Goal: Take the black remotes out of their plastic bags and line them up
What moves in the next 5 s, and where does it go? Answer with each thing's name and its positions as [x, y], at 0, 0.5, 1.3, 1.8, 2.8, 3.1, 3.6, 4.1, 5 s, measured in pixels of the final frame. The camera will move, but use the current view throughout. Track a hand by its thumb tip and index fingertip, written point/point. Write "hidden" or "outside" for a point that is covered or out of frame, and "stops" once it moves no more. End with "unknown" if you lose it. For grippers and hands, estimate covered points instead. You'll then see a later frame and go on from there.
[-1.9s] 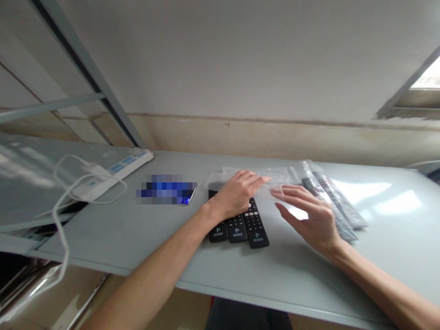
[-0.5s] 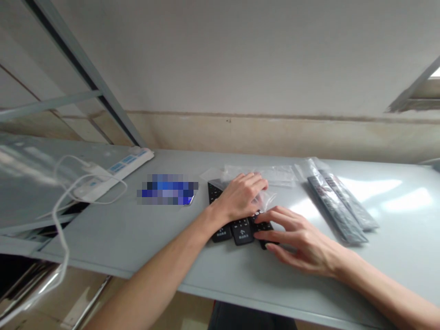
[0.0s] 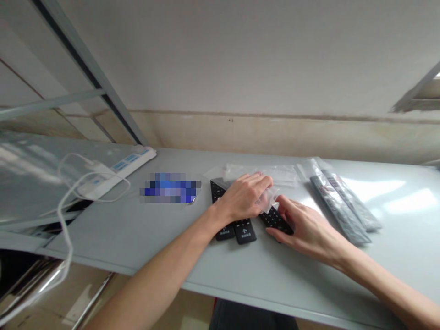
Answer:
black remote control: [275, 220] [299, 207] [303, 195] [294, 191] [290, 178] [279, 183] [272, 187] [266, 188] [262, 193]
clear plastic bag: [244, 188] [240, 185] [238, 183] [234, 179] [243, 178] [245, 185] [247, 186] [245, 188] [245, 190]
left hand: [266, 193]/[268, 193] [262, 190]/[268, 185] [260, 178]/[262, 179] [254, 187]/[268, 181] [250, 182]/[254, 172] [250, 183]/[255, 180] [249, 187]/[256, 185] [248, 189]/[257, 181] [252, 191]/[262, 177]
right hand: [270, 226]/[275, 214] [323, 178]/[316, 186] [324, 176]/[321, 183] [327, 182]/[323, 184] [321, 173]/[333, 177] [310, 182]/[322, 183] [303, 187]/[313, 192] [302, 191]/[306, 195] [292, 195]/[292, 203]

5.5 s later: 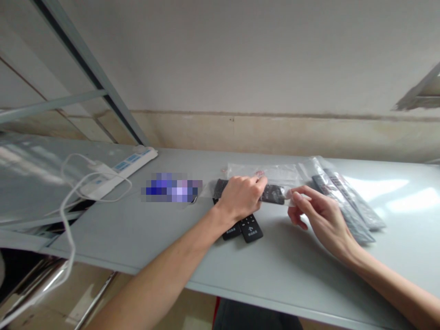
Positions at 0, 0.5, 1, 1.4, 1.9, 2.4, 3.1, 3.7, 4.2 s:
black remote control: [250, 192] [243, 190] [239, 190] stops
right hand: [293, 194]/[290, 206] [292, 197]/[293, 220] [282, 206]/[292, 234] [290, 202]/[286, 220] [284, 204]/[269, 204] [284, 205]/[267, 198] [283, 205]/[286, 229] [290, 202]/[273, 198] [292, 201]/[273, 198]

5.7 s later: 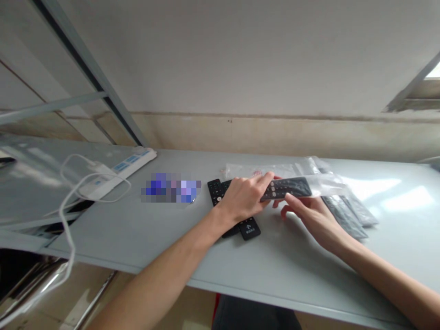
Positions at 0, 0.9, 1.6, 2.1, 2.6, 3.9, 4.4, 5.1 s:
black remote control: [276, 189] [312, 186] [316, 194] [331, 195] stops
clear plastic bag: [292, 188] [310, 181] [314, 190] [328, 192] stops
clear plastic bag: [261, 170] [261, 170] [261, 170] [261, 170] [259, 156] [272, 174] [254, 168] [255, 167]
left hand: [270, 195]/[275, 179] [268, 205]/[256, 210] [271, 207]/[257, 211] [267, 204]/[260, 210] [274, 208]/[266, 211] [255, 176]/[280, 154] [241, 173]/[258, 156] [232, 171]/[247, 154]
right hand: [283, 195]/[278, 203] [300, 184]/[305, 159] [310, 189]/[299, 172] [279, 193]/[271, 174] [284, 190]/[279, 167] [282, 200]/[267, 183] [285, 186]/[280, 169] [287, 184]/[288, 166]

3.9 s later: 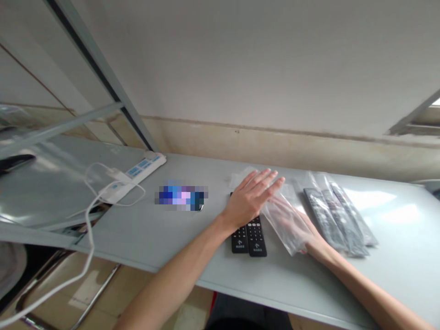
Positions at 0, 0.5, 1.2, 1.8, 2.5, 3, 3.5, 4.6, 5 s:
black remote control: [255, 230] [255, 230] [255, 230] [255, 230] [255, 230] [255, 230] [256, 235] [325, 207] [299, 201]
clear plastic bag: [276, 211] [260, 195] [261, 191] [258, 193] [256, 195] [249, 193] [245, 194] [240, 186] [241, 187]
left hand: [259, 193]/[283, 178] [246, 186]/[263, 172] [237, 183]/[252, 168] [263, 195]/[272, 191] [266, 199]/[272, 201] [261, 200]/[271, 196] [265, 207]/[268, 209] [260, 191]/[265, 190] [261, 194]/[263, 195]
right hand: [282, 218]/[270, 199] [286, 206]/[282, 186] [287, 203]/[290, 182] [290, 202]/[297, 188] [278, 211]/[272, 206] [274, 219]/[265, 209] [265, 227]/[255, 215] [351, 188]/[340, 189] [328, 193]/[320, 194]

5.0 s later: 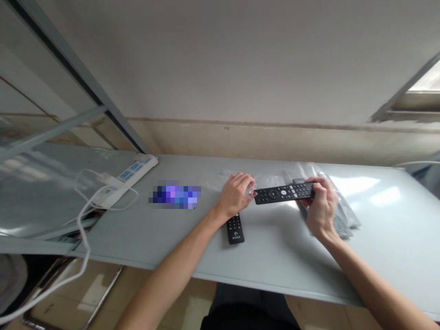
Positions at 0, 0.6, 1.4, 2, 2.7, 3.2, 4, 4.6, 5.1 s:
black remote control: [285, 192] [253, 200] [234, 198] [257, 192] [264, 193] [260, 192] [294, 201] [301, 199] [300, 196]
clear plastic bag: [230, 183] [239, 195] [244, 197] [267, 187] [272, 188] [270, 187] [292, 192] [298, 192] [298, 191]
left hand: [252, 189]/[254, 190] [268, 202]/[274, 194] [252, 195]/[257, 189] [256, 197]/[264, 177] [259, 200]/[265, 181] [256, 199]/[262, 181] [261, 196]/[267, 185] [256, 198]/[261, 198] [255, 199]/[260, 200]
right hand: [313, 183]/[306, 185] [271, 202]/[280, 199] [272, 200]/[263, 194] [297, 183]/[292, 189] [300, 182]/[293, 177] [291, 186]/[290, 178] [286, 188]/[295, 172] [294, 198]/[288, 175] [299, 197]/[290, 176]

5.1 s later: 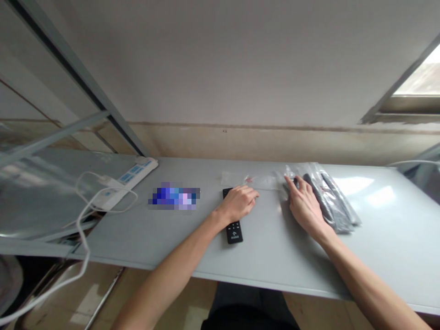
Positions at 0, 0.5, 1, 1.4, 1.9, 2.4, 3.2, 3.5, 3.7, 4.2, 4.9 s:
clear plastic bag: [252, 180] [252, 180] [247, 167] [238, 167] [271, 193] [240, 177] [226, 184] [228, 187] [229, 186] [233, 185] [234, 185]
left hand: [252, 199]/[257, 200] [253, 200]/[257, 202] [252, 196]/[255, 201] [259, 186]/[254, 170] [239, 184]/[259, 167] [231, 182]/[247, 160] [255, 190]/[258, 191] [258, 193]/[259, 195] [253, 193]/[261, 191] [243, 191]/[260, 187] [244, 190]/[256, 185]
right hand: [296, 196]/[286, 177] [266, 197]/[260, 181] [273, 190]/[272, 172] [277, 188]/[268, 175] [273, 198]/[256, 180] [272, 188]/[274, 173] [265, 199]/[260, 193] [263, 201]/[258, 198] [266, 198]/[262, 199] [269, 195]/[263, 196] [276, 193]/[271, 195]

